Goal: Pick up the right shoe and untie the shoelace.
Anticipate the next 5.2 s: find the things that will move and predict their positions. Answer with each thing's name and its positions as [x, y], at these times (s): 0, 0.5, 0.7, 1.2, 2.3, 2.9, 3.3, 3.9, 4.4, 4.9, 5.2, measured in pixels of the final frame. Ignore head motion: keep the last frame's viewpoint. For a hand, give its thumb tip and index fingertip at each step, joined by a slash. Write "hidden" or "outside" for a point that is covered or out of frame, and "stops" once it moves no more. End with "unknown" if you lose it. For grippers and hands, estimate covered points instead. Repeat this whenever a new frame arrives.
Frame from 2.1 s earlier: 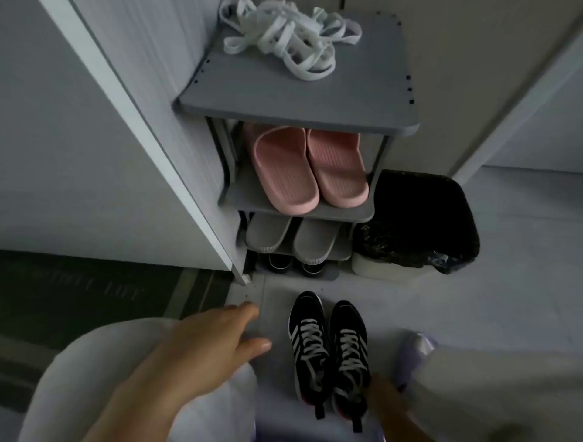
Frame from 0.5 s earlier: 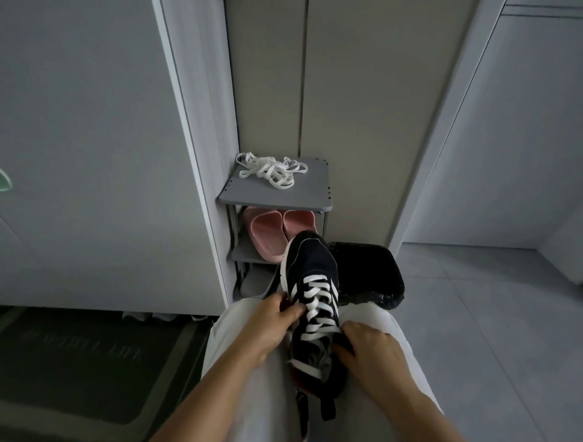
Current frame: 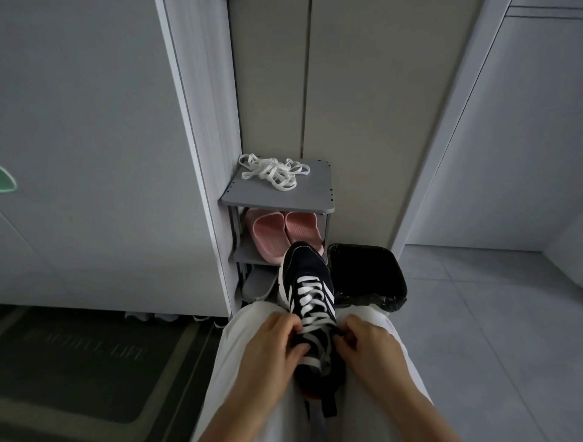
left hand: [307, 339]/[306, 329] [301, 308]/[302, 309] [313, 291]/[310, 280] [295, 281]/[294, 289] [292, 297]/[294, 307] [295, 313]/[290, 324] [226, 259]/[235, 263] [296, 318]/[302, 307] [305, 323]/[304, 320] [308, 308]/[305, 314] [302, 303]/[298, 301]
right hand: [332, 330]/[337, 329] [323, 322]/[329, 323] [329, 303]/[333, 307] [329, 315]/[331, 316] [356, 294]/[354, 303] [329, 316]/[340, 328] [405, 280]/[401, 279] [332, 318]/[330, 308] [357, 299]/[368, 310] [319, 310]/[322, 312] [325, 301]/[328, 304]

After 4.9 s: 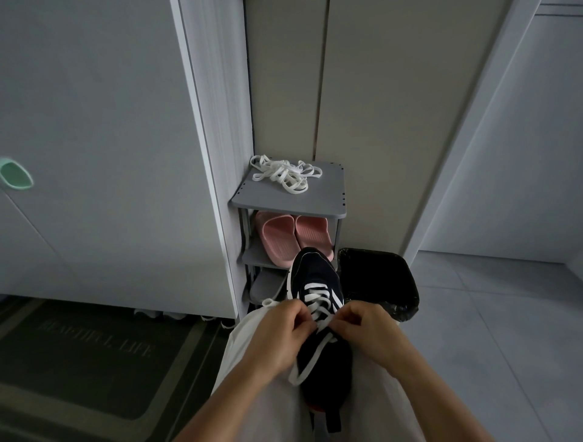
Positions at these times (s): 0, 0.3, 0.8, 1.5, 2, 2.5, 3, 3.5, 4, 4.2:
left hand: [316, 318]/[312, 324] [310, 312]/[306, 310] [307, 311]/[305, 321] [314, 311]/[298, 330] [268, 284]/[261, 284] [295, 303]/[298, 308] [190, 243]/[190, 249] [290, 306]/[286, 296] [289, 299]/[285, 322] [310, 311]/[302, 329]
right hand: [327, 320]/[330, 322] [334, 311]/[337, 315] [352, 307]/[350, 310] [337, 327]/[354, 334] [373, 309]/[384, 287] [350, 301]/[353, 315] [455, 257]/[454, 265] [373, 297]/[376, 299] [406, 298]/[406, 305] [328, 340]/[340, 321]

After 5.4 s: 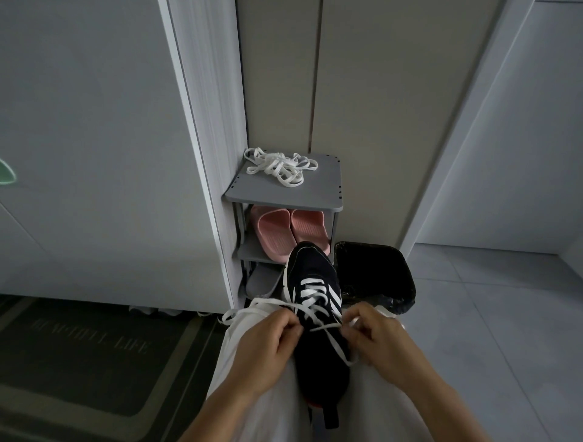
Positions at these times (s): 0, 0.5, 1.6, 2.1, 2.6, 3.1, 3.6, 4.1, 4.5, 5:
left hand: [303, 327]/[299, 334] [274, 302]/[269, 321] [313, 309]/[307, 311] [294, 290]/[291, 290] [290, 288]/[284, 302] [305, 297]/[294, 317] [305, 296]/[291, 311] [212, 237]/[220, 250] [303, 298]/[292, 286] [238, 260]/[241, 265]
right hand: [336, 329]/[339, 328] [324, 308]/[324, 305] [324, 307]/[326, 305] [334, 289]/[340, 289] [345, 294]/[346, 302] [329, 303]/[336, 315] [338, 303]/[337, 305] [397, 263]/[389, 270] [334, 302]/[331, 300] [409, 261]/[410, 259]

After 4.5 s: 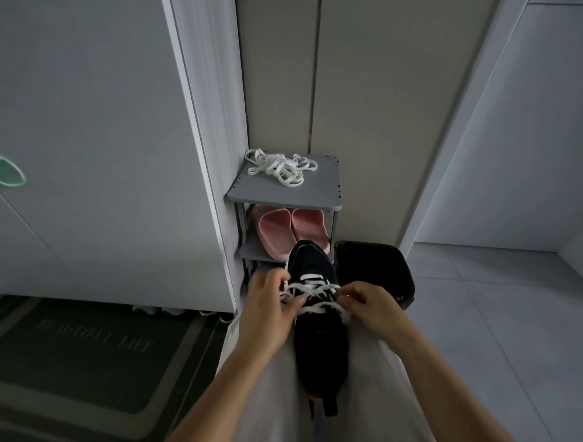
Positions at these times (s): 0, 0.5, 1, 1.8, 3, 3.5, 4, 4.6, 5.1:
black sneaker with white stripes: [318, 321] [317, 318] [313, 311] [315, 303] stops
white shoelace: [314, 292] [313, 290] [311, 285] [311, 278] [308, 282] [310, 282] stops
left hand: [304, 294]/[293, 282] [241, 257]/[244, 262] [301, 296]/[294, 300] [220, 224]/[221, 228] [302, 287]/[301, 283] [296, 278]/[295, 275] [304, 278]/[296, 281] [305, 280]/[295, 286] [289, 264]/[279, 280]
right hand: [333, 298]/[331, 296] [406, 257]/[407, 255] [336, 290]/[350, 315] [409, 260]/[417, 270] [315, 289]/[319, 295] [321, 282]/[323, 281] [321, 282]/[323, 282] [323, 288]/[327, 287] [334, 273]/[335, 277]

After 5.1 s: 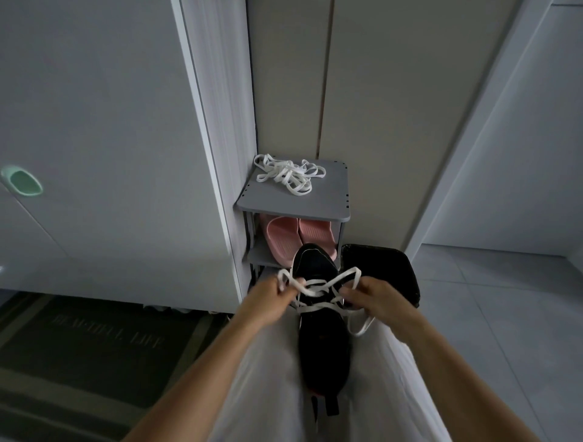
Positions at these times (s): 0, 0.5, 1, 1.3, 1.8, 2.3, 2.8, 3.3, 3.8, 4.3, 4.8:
left hand: [298, 277]/[287, 293] [252, 241]/[255, 248] [276, 262]/[280, 276] [289, 272]/[286, 291] [306, 296]/[297, 286] [234, 259]/[239, 259] [313, 293]/[299, 300] [299, 280]/[299, 291] [272, 272]/[265, 278] [308, 291]/[305, 294] [306, 287]/[304, 287]
right hand: [341, 287]/[342, 291] [384, 258]/[381, 265] [365, 274]/[364, 282] [347, 288]/[345, 292] [328, 294]/[334, 304] [408, 263]/[405, 271] [330, 293]/[341, 316] [359, 280]/[354, 284] [372, 280]/[375, 289] [329, 297]/[328, 302] [324, 290]/[327, 287]

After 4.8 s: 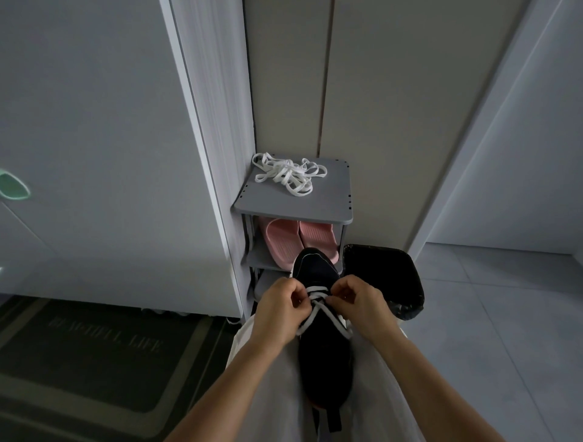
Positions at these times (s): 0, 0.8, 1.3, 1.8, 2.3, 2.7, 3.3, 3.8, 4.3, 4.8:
left hand: [307, 294]/[305, 294] [308, 294]/[303, 300] [304, 278]/[298, 282] [303, 295]/[297, 303] [306, 294]/[301, 300] [285, 280]/[283, 291] [256, 259]/[257, 273] [289, 284]/[291, 295] [305, 288]/[301, 300] [264, 267]/[266, 283]
right hand: [326, 297]/[329, 293] [330, 296]/[331, 293] [337, 288]/[338, 290] [332, 294]/[333, 295] [327, 299]/[332, 301] [348, 275]/[347, 278] [373, 275]/[369, 279] [349, 284]/[347, 293] [328, 293]/[331, 295] [372, 270]/[367, 277]

